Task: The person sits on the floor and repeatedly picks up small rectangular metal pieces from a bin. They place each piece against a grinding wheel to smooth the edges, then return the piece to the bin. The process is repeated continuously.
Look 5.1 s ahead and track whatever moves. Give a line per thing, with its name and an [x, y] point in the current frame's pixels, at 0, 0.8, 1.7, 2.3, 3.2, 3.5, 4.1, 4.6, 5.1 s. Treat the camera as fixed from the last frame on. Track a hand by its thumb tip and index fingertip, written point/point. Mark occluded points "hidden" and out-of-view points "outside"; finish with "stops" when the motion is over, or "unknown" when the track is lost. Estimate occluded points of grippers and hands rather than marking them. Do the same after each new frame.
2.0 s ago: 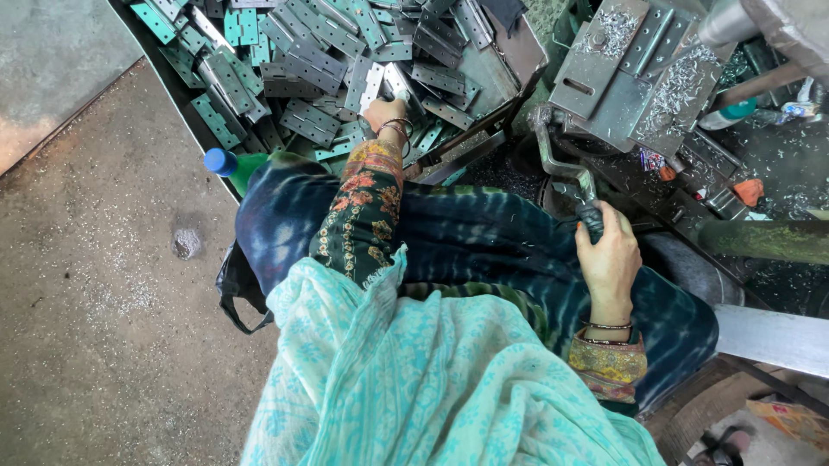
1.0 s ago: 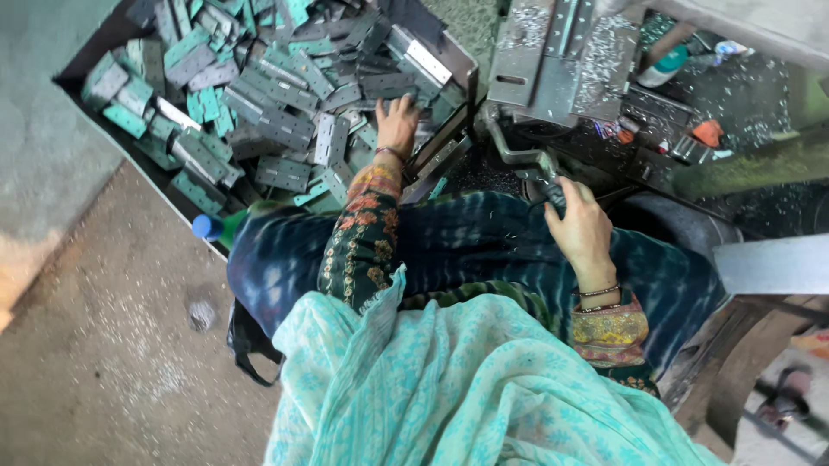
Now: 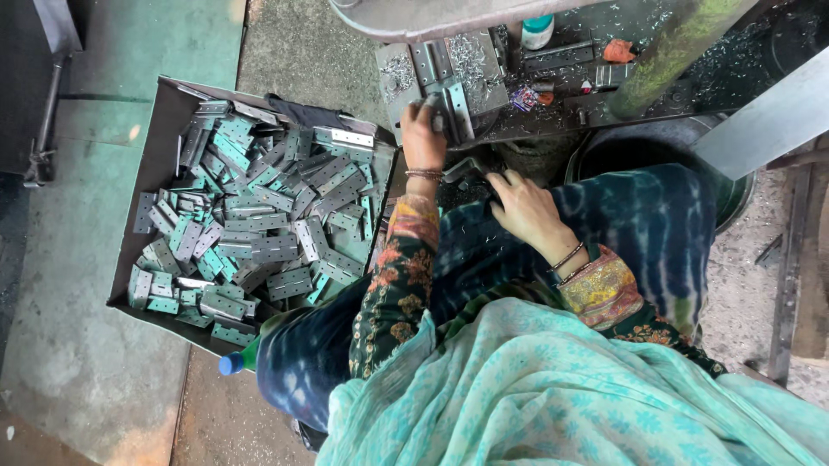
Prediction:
steel hinge with holes: [451, 114] [444, 103] [443, 105] [437, 103] [443, 89] [442, 82] [440, 83] [438, 80] [436, 75]
steel hinge with holes: [431, 61] [436, 65] [439, 77] hidden hidden hidden hidden hidden hidden
bent metal lever with black grip: [484, 173] [481, 172] [488, 183] [493, 189] [497, 190] [501, 191] [500, 193] [501, 203] [493, 195]
left hand: [438, 116]/[431, 92] [458, 144]/[458, 133] [447, 153]/[447, 135] [443, 139]/[441, 120] [438, 126]/[444, 107] [438, 121]/[442, 108] [434, 123]/[441, 100] [432, 106]/[434, 91] [430, 96]/[431, 79]
right hand: [493, 206]/[490, 170] [483, 197]/[479, 150] [478, 176]/[478, 121] [501, 223]/[513, 172] [499, 218]/[521, 200] [502, 215]/[521, 197] [500, 217]/[518, 196] stops

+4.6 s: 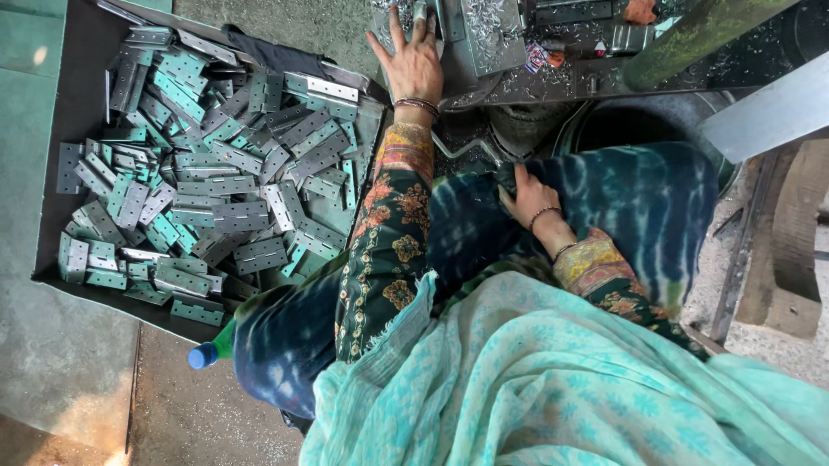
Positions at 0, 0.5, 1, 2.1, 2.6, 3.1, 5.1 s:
steel hinge with holes: [442, 16] [438, 8] outside [465, 72] [448, 60] [439, 49] hidden
bent metal lever with black grip: [501, 166] [494, 157] [497, 157] [488, 151] [490, 153] [492, 154] [500, 163]
left hand: [427, 46]/[429, 26] [425, 31]/[426, 8] [423, 23]/outside [428, 79]/[426, 63] [437, 101]/[428, 75] [442, 82]/[437, 78] unknown
right hand: [499, 188]/[519, 161] [497, 185]/[515, 164] [497, 181]/[517, 152] [487, 78]/[491, 65] [462, 113]/[448, 88] [499, 194]/[513, 151] [495, 184]/[515, 153]

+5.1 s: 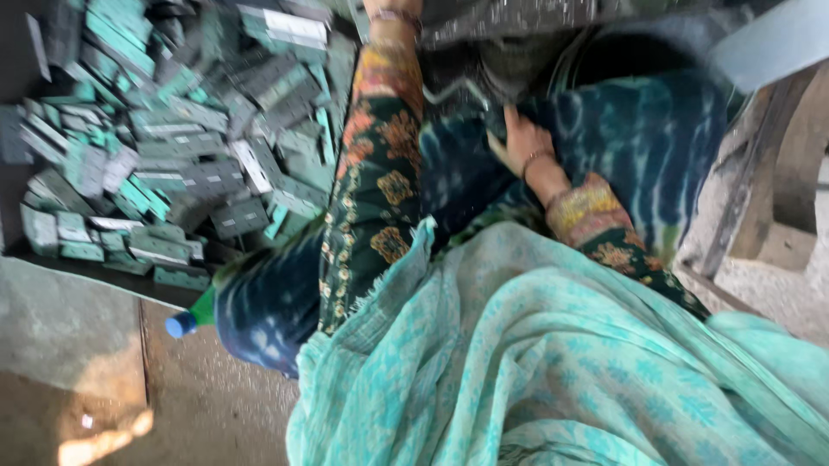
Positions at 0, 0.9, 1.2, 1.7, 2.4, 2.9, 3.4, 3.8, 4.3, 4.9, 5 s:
steel hinge with holes: [279, 111] [279, 111] [279, 111] [245, 80] [203, 53] outside outside outside outside outside outside
bent metal lever with black grip: [490, 110] [481, 98] [474, 85] [473, 88] [472, 90] [479, 93] [477, 91] [485, 90] [487, 101] [489, 98] [489, 91]

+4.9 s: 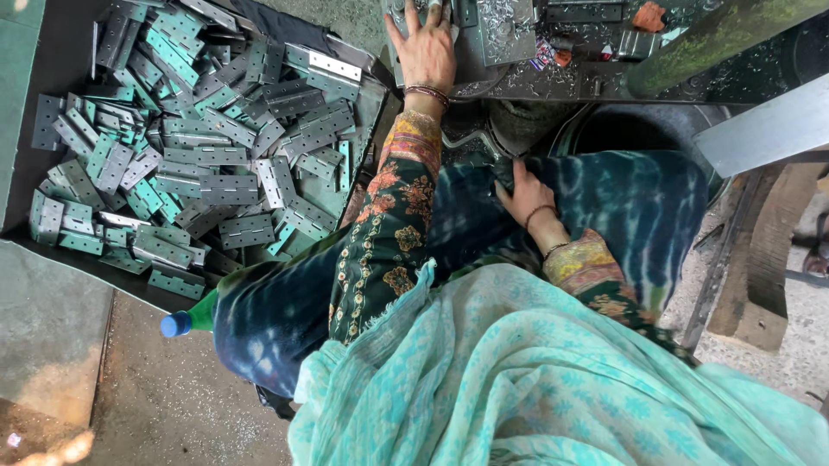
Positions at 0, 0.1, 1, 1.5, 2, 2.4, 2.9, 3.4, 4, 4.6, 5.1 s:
steel hinge with holes: [455, 12] [456, 9] outside [456, 58] [471, 73] [478, 55] [458, 57] [455, 35] [459, 28] [458, 26] [457, 15]
left hand: [441, 35]/[442, 19] [440, 37]/[443, 18] [437, 22]/outside [440, 106]/[444, 81] [427, 69]/[420, 57] [411, 62]/[405, 38] [460, 95]/[448, 71] [452, 73]/[449, 66] [452, 57]/[452, 35] [447, 57]/[451, 27] [441, 46]/[445, 19]
right hand: [496, 183]/[517, 159] [494, 181]/[513, 158] [494, 180]/[516, 158] [494, 174]/[516, 150] [493, 102]/[504, 74] [496, 72]/[503, 63] [482, 120]/[479, 93] [495, 188]/[514, 151] [499, 189]/[517, 153] [495, 184]/[516, 147] [499, 185]/[521, 155]

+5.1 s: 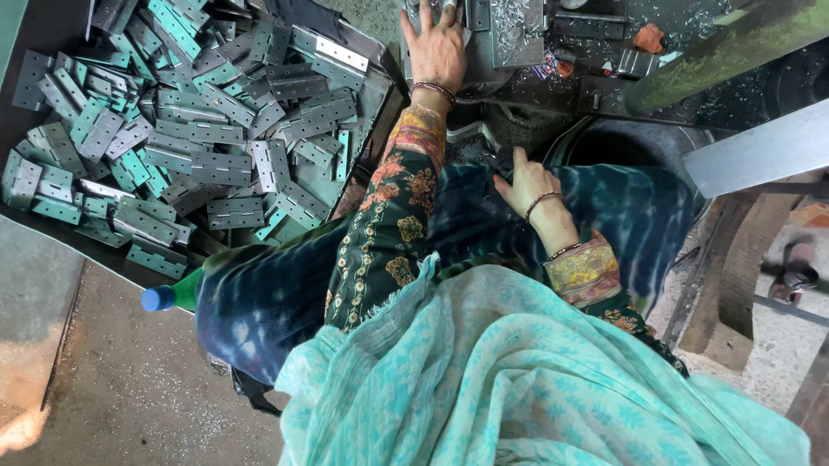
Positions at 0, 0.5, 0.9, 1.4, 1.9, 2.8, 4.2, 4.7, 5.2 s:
steel hinge with holes: [469, 12] outside outside outside outside outside hidden hidden hidden
steel hinge with holes: [325, 110] [325, 110] [325, 110] [325, 110] [315, 92] [364, 46] [470, 34] [470, 17] outside
bent metal lever with black grip: [497, 153] [502, 151] [498, 161] [491, 133] [492, 135] [494, 144] [497, 157] stops
left hand: [450, 42]/[455, 15] [464, 40]/[456, 26] [462, 27]/[459, 3] [390, 64]/[382, 48] [332, 100]/[331, 86] [355, 43]/[341, 20] [458, 68]/[459, 45] [453, 55]/[454, 35] [461, 44]/[453, 27]
right hand: [498, 183]/[520, 155] [498, 179]/[520, 151] [495, 187]/[518, 153] [493, 173]/[514, 141] [492, 169]/[515, 134] [493, 176]/[515, 141] [496, 188]/[519, 165] [492, 186]/[516, 160] [494, 183]/[516, 159]

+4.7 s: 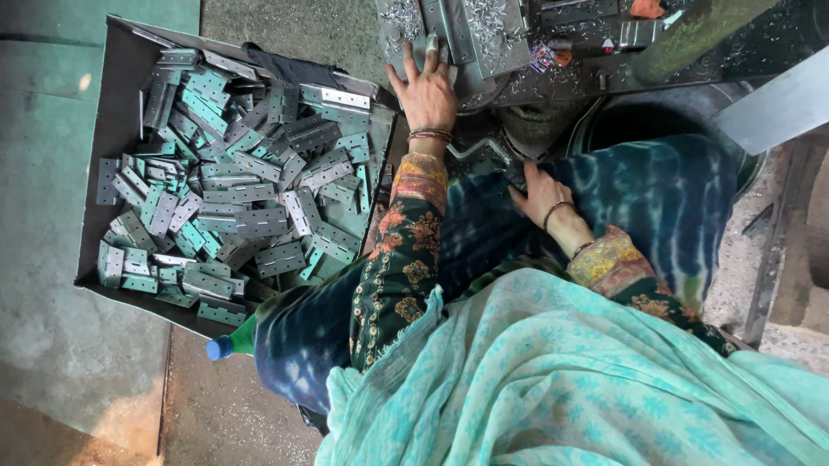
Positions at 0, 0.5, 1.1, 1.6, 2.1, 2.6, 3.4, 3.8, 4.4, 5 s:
steel hinge with holes: [448, 36] [448, 17] [439, 10] [456, 63] [451, 96] [477, 47] [451, 48] [453, 27] [451, 16] outside
bent metal lever with black grip: [509, 163] [512, 157] [510, 153] [507, 150] [505, 147] [503, 143] [512, 164] [508, 144] stops
left hand: [444, 73]/[442, 54] [450, 60]/[440, 46] [443, 43]/[435, 22] [455, 113]/[446, 91] [447, 110]/[448, 86] [414, 74]/[406, 35] [462, 77]/[446, 73] [453, 69]/[445, 60] [445, 65]/[442, 41] [458, 53]/[448, 42]
right hand: [510, 187]/[530, 157] [511, 185]/[530, 156] [510, 183]/[530, 153] [509, 175]/[528, 151] [505, 150]/[523, 114] [492, 72]/[493, 46] [515, 192]/[531, 149] [517, 183]/[532, 147] [518, 184]/[537, 154] [519, 177]/[538, 151]

